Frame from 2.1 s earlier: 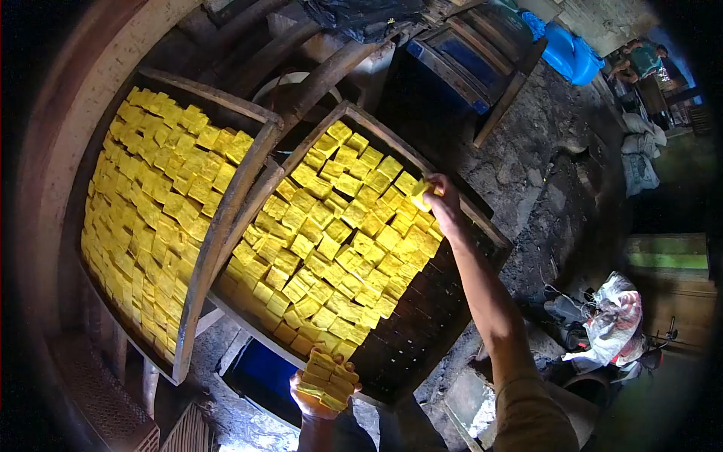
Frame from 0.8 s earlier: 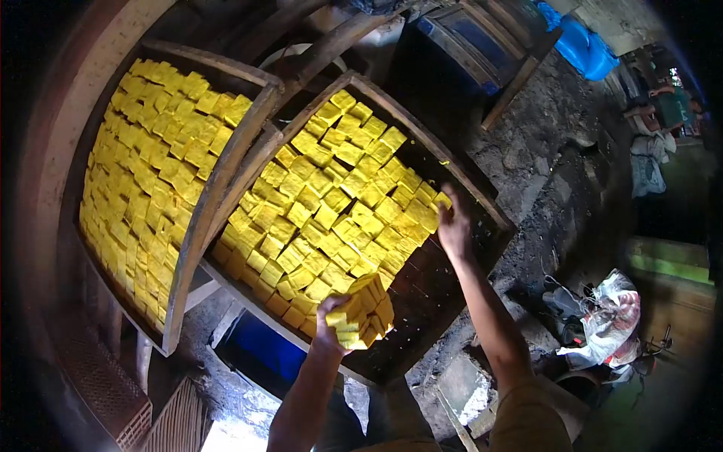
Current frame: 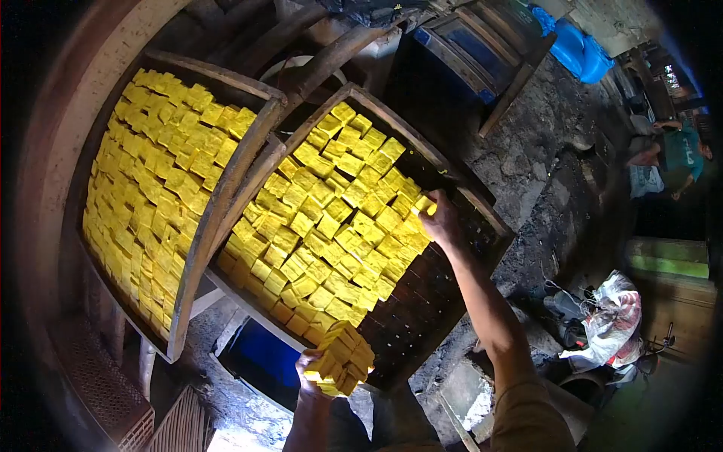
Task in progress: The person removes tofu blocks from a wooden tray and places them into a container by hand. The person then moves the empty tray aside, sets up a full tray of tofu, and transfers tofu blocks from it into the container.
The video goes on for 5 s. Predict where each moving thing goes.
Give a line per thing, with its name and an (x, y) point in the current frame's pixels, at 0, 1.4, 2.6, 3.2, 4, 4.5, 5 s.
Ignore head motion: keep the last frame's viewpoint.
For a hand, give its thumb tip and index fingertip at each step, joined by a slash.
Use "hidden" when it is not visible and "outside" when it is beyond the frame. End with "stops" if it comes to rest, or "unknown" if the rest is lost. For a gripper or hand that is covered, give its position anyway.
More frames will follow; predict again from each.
stack of yellow tofu blocks: (340, 359) (323, 405) (261, 413) (272, 404) (278, 388) (281, 384) (281, 367)
handful of yellow tofu blocks: (425, 206) (407, 174) hidden hidden hidden hidden hidden
left hand: (312, 352)/(340, 339) (303, 403)/(329, 387) (252, 415)/(267, 392) (263, 402)/(271, 383) (268, 385)/(278, 373) (271, 381)/(283, 372) (264, 358)/(277, 353)
right hand: (418, 211)/(426, 197) (410, 170)/(402, 166) (314, 322)/(311, 316) (291, 341)/(292, 330) (286, 315)/(278, 305) (302, 310)/(298, 299) (275, 368)/(275, 350)

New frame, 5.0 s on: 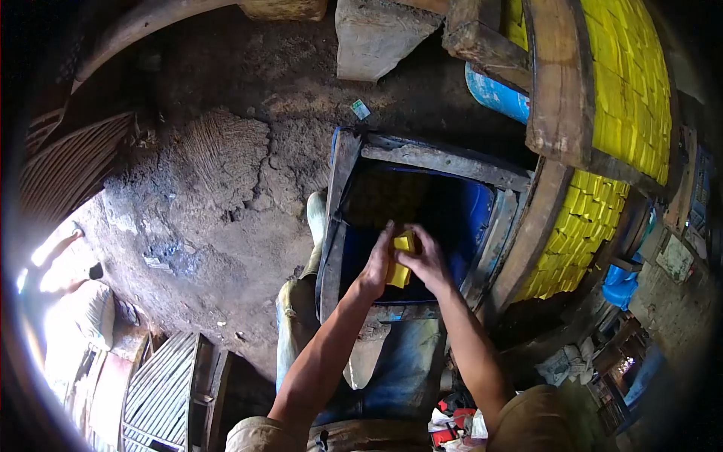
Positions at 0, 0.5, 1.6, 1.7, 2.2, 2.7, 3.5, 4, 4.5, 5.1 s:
stack of yellow tofu blocks: (401, 259) (376, 285) (397, 259) (395, 240) hidden hidden hidden hidden hidden hidden
stack of yellow tofu blocks: hidden hidden hidden hidden hidden hidden (588, 289) (586, 280) (592, 268) (607, 255)
left hand: (388, 225)/(412, 238) (372, 269)/(381, 250) (377, 241)/(395, 238) (375, 245)/(392, 240) (366, 313)/(360, 276) (363, 329)/(365, 308) (547, 339)/(544, 325) (568, 336)/(564, 319) (575, 341)/(570, 325) (588, 303)/(584, 292)
right hand: (394, 254)/(403, 227) (409, 200)/(418, 189) (392, 270)/(391, 249) (385, 245)/(385, 231) (386, 241)/(389, 230) (418, 277)/(422, 260) (587, 288)/(592, 288) (586, 281)/(591, 274) (592, 270)/(595, 264) (609, 258)/(610, 250)

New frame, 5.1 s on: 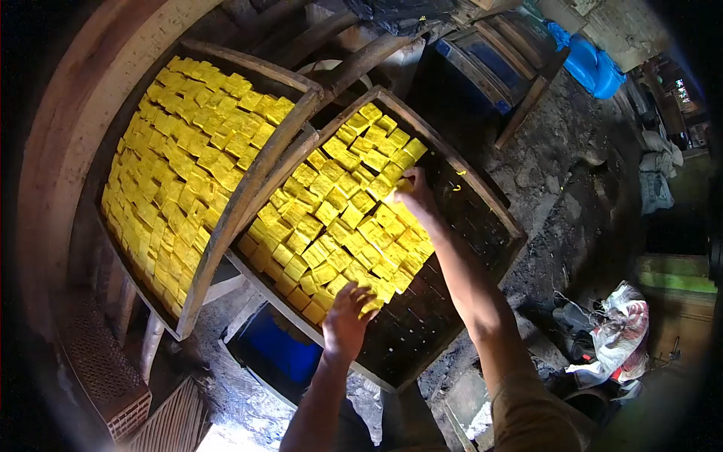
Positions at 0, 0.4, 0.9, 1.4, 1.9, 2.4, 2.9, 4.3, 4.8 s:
stack of yellow tofu blocks: (399, 190) (374, 278) (366, 308) (355, 319) (332, 319) (324, 292) (355, 309) (344, 353) (341, 347)
handful of yellow tofu blocks: hidden hidden (423, 226) (405, 216) (398, 204) (385, 196) hidden hidden hidden
handful of yellow tofu blocks: hidden hidden hidden hidden hidden hidden hidden (389, 233) (385, 215)
left hand: (341, 299)/(355, 282) (356, 267)/(365, 254) (347, 303)/(360, 285) (334, 321)/(345, 295) (313, 321)/(333, 293) (307, 289)/(324, 271) (327, 305)/(347, 288) (312, 343)/(345, 330) (306, 340)/(339, 321)
right hand: (396, 192)/(405, 175) (436, 229)/(443, 214) (421, 230)/(427, 215) (413, 222)/(417, 200) (405, 204)/(405, 187) (386, 210)/(392, 188) (388, 290)/(391, 265) (392, 234)/(397, 216) (391, 222)/(389, 205)

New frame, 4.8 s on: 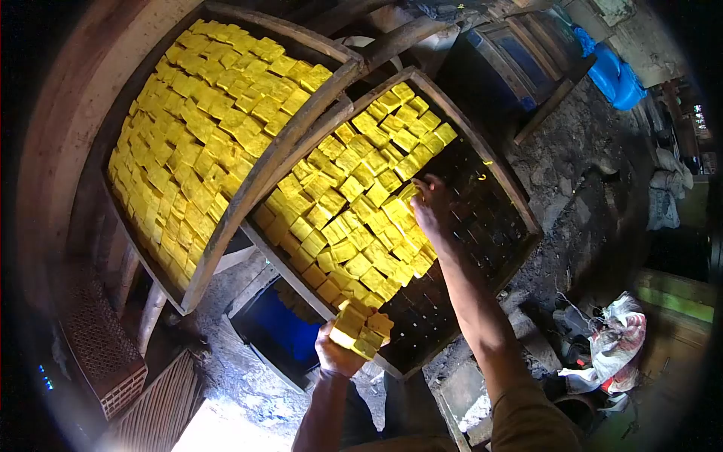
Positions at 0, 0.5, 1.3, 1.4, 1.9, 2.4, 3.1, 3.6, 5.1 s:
stack of yellow tofu blocks: (360, 329) (369, 299) (365, 337) (365, 338) (361, 346) (354, 356) (333, 392) (302, 398) (310, 387)
handful of yellow tofu blocks: (411, 197) (411, 230) hidden hidden hidden hidden hidden hidden hidden
handful of yellow tofu blocks: hidden hidden (431, 253) (421, 244) (413, 231) (410, 231) (378, 225) (276, 339) hidden
left hand: (325, 321)/(359, 302) (339, 278)/(376, 273) (341, 321)/(375, 311) (339, 323)/(376, 312) (335, 335)/(371, 320) (324, 346)/(362, 330) (311, 387)/(343, 373) (288, 398)/(305, 386) (300, 388)/(314, 369)
right hand: (417, 204)/(416, 187) (414, 240)/(405, 214) (431, 251)/(435, 242) (424, 248)/(426, 236) (413, 235)/(419, 216) (412, 234)/(420, 216) (381, 218)/(385, 190) (279, 332)/(271, 323) (299, 306)/(299, 303)

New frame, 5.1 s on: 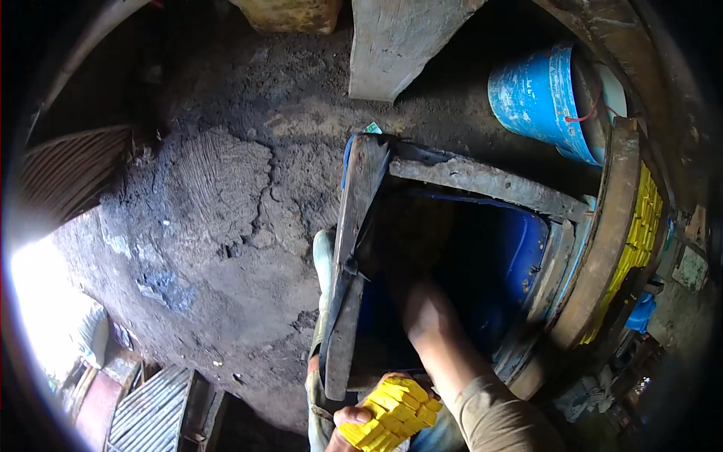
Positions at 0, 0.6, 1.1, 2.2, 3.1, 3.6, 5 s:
stack of yellow tofu blocks: (391, 414) (390, 421) (391, 421) (425, 405) (407, 419) (409, 422) (388, 420)
left hand: (366, 409)/(403, 378) (362, 420)/(408, 382) (355, 419)/(400, 388) (404, 358)/(442, 355) (370, 417)/(401, 394) (379, 417)/(412, 390) (361, 413)/(398, 383)
right hand: (381, 231)/(380, 224) (375, 248)/(373, 239) (381, 255)/(376, 241) (441, 445)/(419, 421) (375, 240)/(378, 226) (393, 230)/(395, 219) unknown

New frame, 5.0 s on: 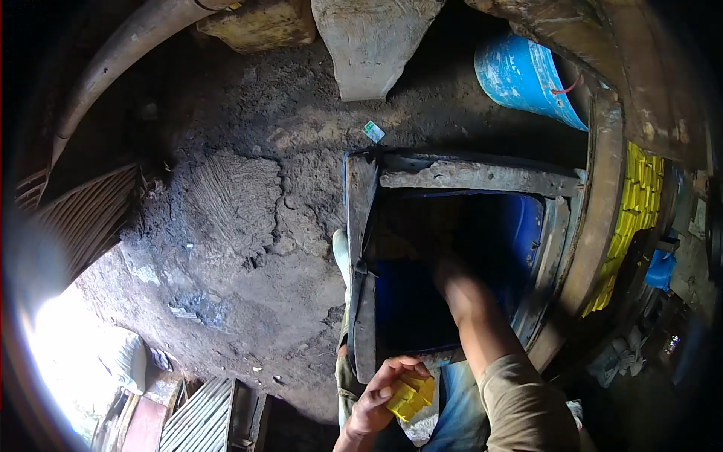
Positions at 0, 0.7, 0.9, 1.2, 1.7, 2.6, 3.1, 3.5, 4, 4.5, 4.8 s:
stack of yellow tofu blocks: (410, 395) (415, 399) (427, 384) (433, 343) hidden hidden hidden hidden hidden hidden hidden
yellow tofu block: hidden hidden hidden hidden hidden hidden hidden hidden (613, 303) (623, 283) (623, 288)
left hand: (385, 391)/(417, 362) (390, 396)/(419, 365) (424, 391)/(422, 347) (423, 339)/(432, 303) (421, 311)/(415, 292) (438, 350)/(439, 333) (439, 352)/(438, 334) (443, 365)/(437, 337) (560, 365)/(561, 345) (630, 347)/(631, 330) (646, 336)/(642, 322)

